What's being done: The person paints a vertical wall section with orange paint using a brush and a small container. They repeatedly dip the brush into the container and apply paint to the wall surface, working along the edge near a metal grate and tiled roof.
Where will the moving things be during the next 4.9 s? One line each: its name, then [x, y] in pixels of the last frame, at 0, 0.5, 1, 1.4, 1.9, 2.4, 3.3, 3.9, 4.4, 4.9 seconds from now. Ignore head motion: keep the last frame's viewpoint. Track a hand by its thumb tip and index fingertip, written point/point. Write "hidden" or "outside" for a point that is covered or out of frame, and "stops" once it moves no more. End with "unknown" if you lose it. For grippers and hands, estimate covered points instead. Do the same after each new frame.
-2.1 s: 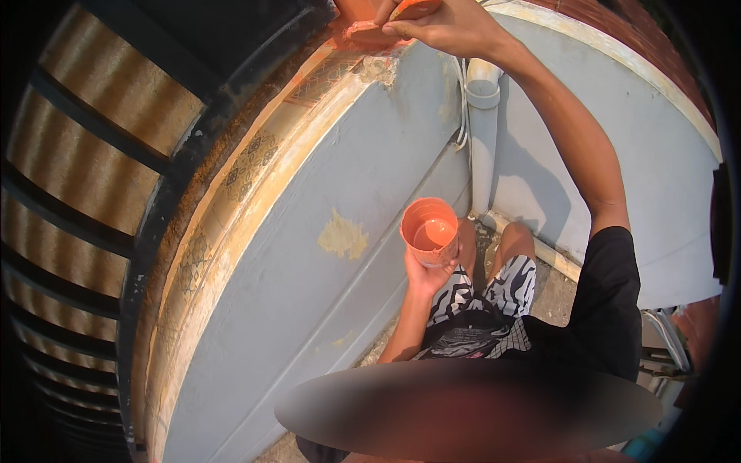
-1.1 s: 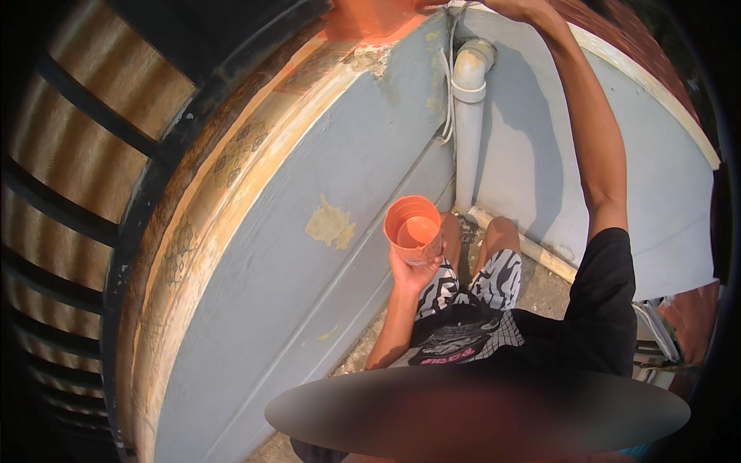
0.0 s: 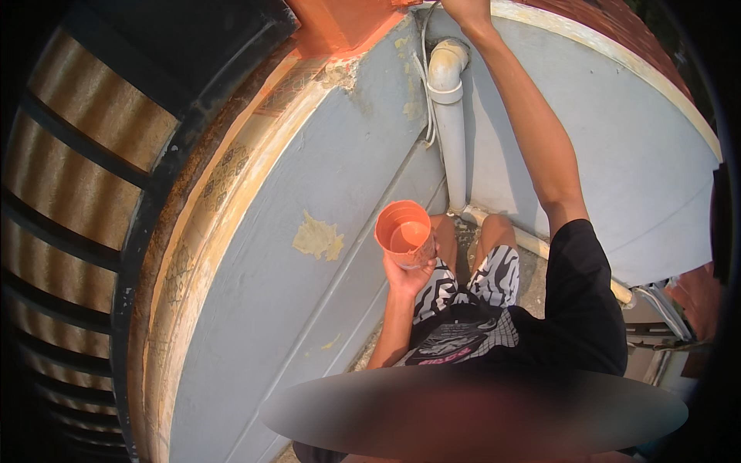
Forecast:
small orange paint container: [405, 233] [408, 236] [423, 219] [428, 230] [439, 225] [448, 214] [452, 218] [457, 220] [445, 199] [461, 173]
orange paintbrush: [415, 2] [481, 23] [502, 131] [507, 164] [496, 178] [486, 184] [479, 188] [471, 196] [464, 178] [496, 131]
left hand: [389, 236]/[420, 224] [387, 236]/[418, 226] [398, 216]/[431, 210] [408, 227]/[440, 221] [421, 223]/[452, 220] [419, 209]/[456, 205] [421, 204]/[452, 198] [425, 205]/[456, 201] [417, 196]/[445, 190] [435, 159]/[460, 160]
right hand: outside [501, 18]/[494, 22] [522, 133]/[517, 135] [525, 166]/[525, 170] [512, 173]/[500, 165] [507, 183]/[496, 177] [465, 197]/[466, 198] [461, 201]/[458, 192] [450, 178]/[451, 172] [489, 127]/[493, 130]

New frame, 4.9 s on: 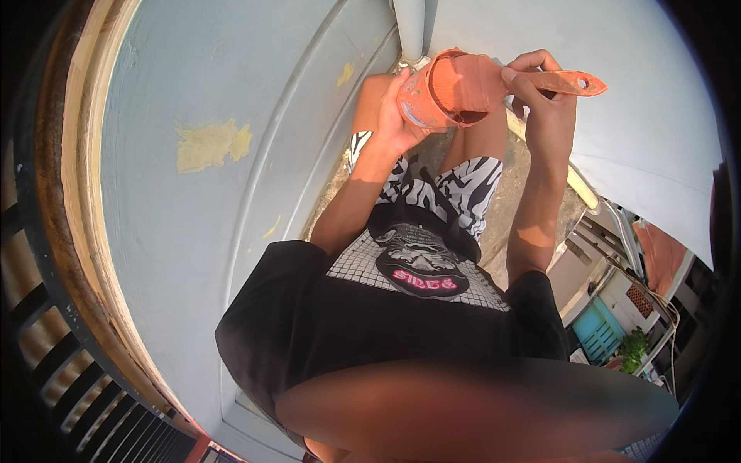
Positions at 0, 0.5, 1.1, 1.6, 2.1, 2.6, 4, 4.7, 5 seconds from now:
small orange paint container: [438, 93] [458, 39] hidden hidden hidden hidden hidden hidden hidden
left hand: [399, 68]/[438, 71] outside unknown

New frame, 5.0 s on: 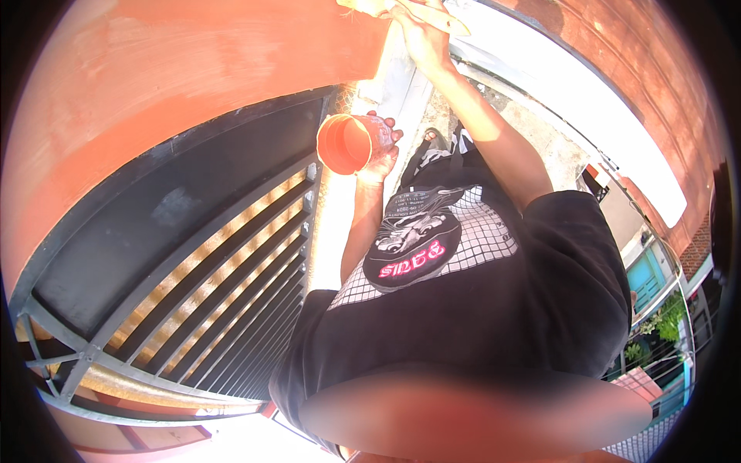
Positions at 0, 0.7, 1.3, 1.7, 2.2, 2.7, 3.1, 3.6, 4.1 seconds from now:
small orange paint container: [353, 142] [348, 157] [361, 158] [368, 166] [375, 172] [375, 177] [373, 173] [378, 172] [387, 150]
orange paintbrush: [399, 7] [424, 24] [439, 49] [432, 54] [437, 63] [430, 77] [452, 76] [462, 56] [443, 17]
left hand: [346, 133]/[369, 111] [344, 150]/[366, 128] [358, 150]/[382, 129] [365, 160]/[390, 142] [367, 174]/[394, 153] [366, 178]/[394, 159] [368, 172]/[393, 155] [375, 168]/[400, 150] [386, 142]/[412, 125]
right hand: [390, 14]/[384, 5] [419, 25]/[423, 19] [432, 47]/[437, 40] [426, 56]/[427, 45] [426, 65]/[432, 56] [420, 80]/[423, 72] [443, 72]/[447, 68] [461, 53]/[461, 50] [479, 9]/[475, 8]

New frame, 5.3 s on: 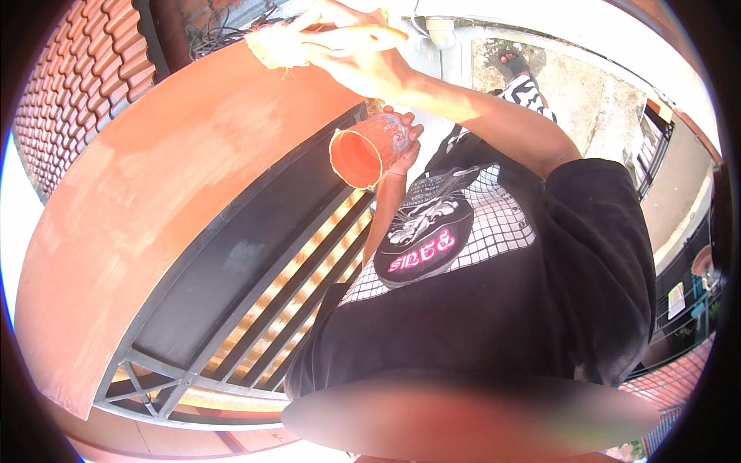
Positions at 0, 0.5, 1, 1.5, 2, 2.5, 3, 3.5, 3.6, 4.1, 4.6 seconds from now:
small orange paint container: [367, 152] [351, 162] [348, 179] [358, 202] [368, 215] [366, 223] [372, 234] [370, 233] [373, 234] [371, 223] [367, 193]
orange paintbrush: [318, 43] [264, 90] [292, 92] [206, 191] [221, 258] [276, 212] [319, 212] [307, 240] [304, 246] hidden hidden
left hand: [368, 128]/[386, 106] [348, 147]/[361, 126] [345, 172]/[356, 155] [351, 203]/[366, 183] [361, 217]/[377, 200] [357, 226]/[373, 210] [365, 235]/[379, 222] [364, 236]/[379, 221] [366, 237]/[381, 222] [363, 224]/[380, 210] [358, 194]/[375, 174]
right hand: [305, 51]/[299, 35] [259, 99]/[246, 89] [284, 92]/[279, 85] [194, 199]/[186, 188] [213, 257]/[209, 252] [271, 221]/[269, 215] [300, 212]/[301, 208] [255, 252]/[256, 252] [289, 245]/[297, 249] [196, 261]/[205, 273] [98, 339]/[111, 339]

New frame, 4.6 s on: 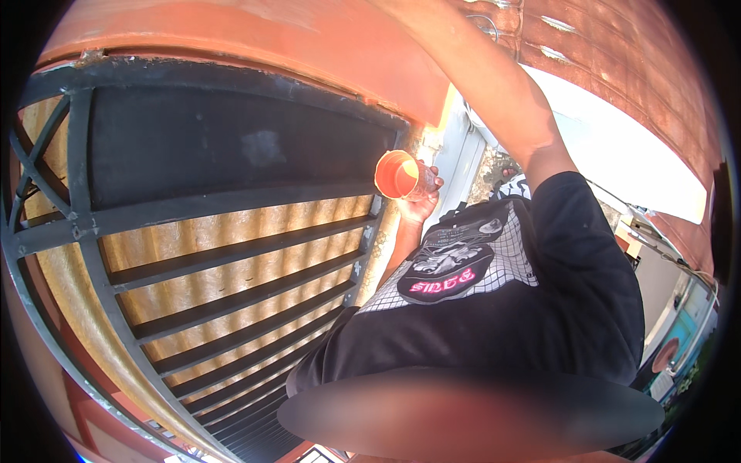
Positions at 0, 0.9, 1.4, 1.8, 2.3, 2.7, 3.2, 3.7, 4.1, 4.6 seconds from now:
small orange paint container: [404, 176] [413, 171] [407, 178] [400, 195] [391, 225] [403, 218] [443, 176] [447, 178] [455, 172] [461, 177]
orange paintbrush: hidden hidden [426, 60] [436, 81] [445, 103] [454, 69] [464, 27] [463, 22] [462, 17] [509, 73]
left hand: [396, 174]/[420, 160] [405, 169]/[426, 156] [398, 176]/[420, 164] [392, 196]/[415, 181] [377, 221]/[401, 213] [389, 218]/[413, 207] [432, 178]/[452, 161] [437, 179]/[457, 161] [443, 168]/[464, 150] [446, 173]/[473, 160]
right hand: outside outside [414, 57]/[419, 54] outside [439, 97]/[445, 94] outside [456, 21]/[459, 15] unknown

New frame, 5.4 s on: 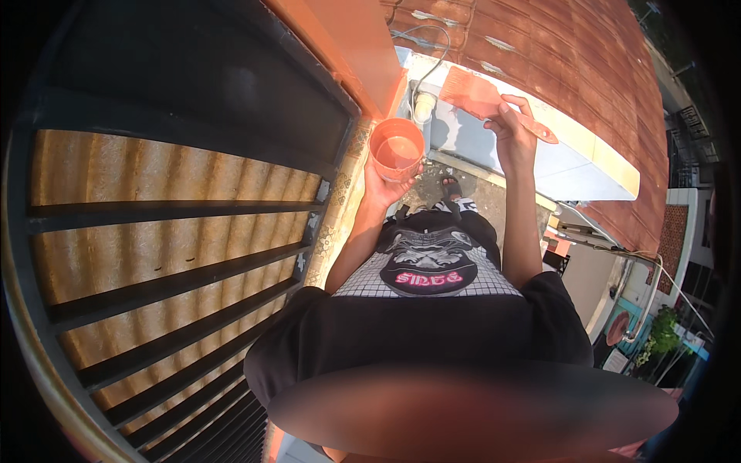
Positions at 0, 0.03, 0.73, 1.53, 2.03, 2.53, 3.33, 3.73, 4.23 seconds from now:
small orange paint container: [396, 149] [396, 151] [397, 156] [398, 145] [385, 125] [394, 121] [396, 87] [433, 56] [453, 56]
orange paintbrush: [492, 104] [491, 105] [426, 134] [401, 137] [393, 126] [420, 100] outside hidden hidden
left hand: [375, 140]/[408, 139] [374, 142]/[407, 142] [370, 146]/[398, 141] [367, 135]/[402, 132] [353, 121]/[388, 117] [359, 115]/[391, 111] [362, 93]/[409, 79] [406, 63]/[444, 42] [437, 70]/[452, 41]
right hand: [504, 103]/[502, 94] [505, 107]/[502, 97] [417, 141]/[418, 130] [404, 135]/[383, 133] [386, 124]/[372, 117] [401, 103]/[409, 98] outside unknown

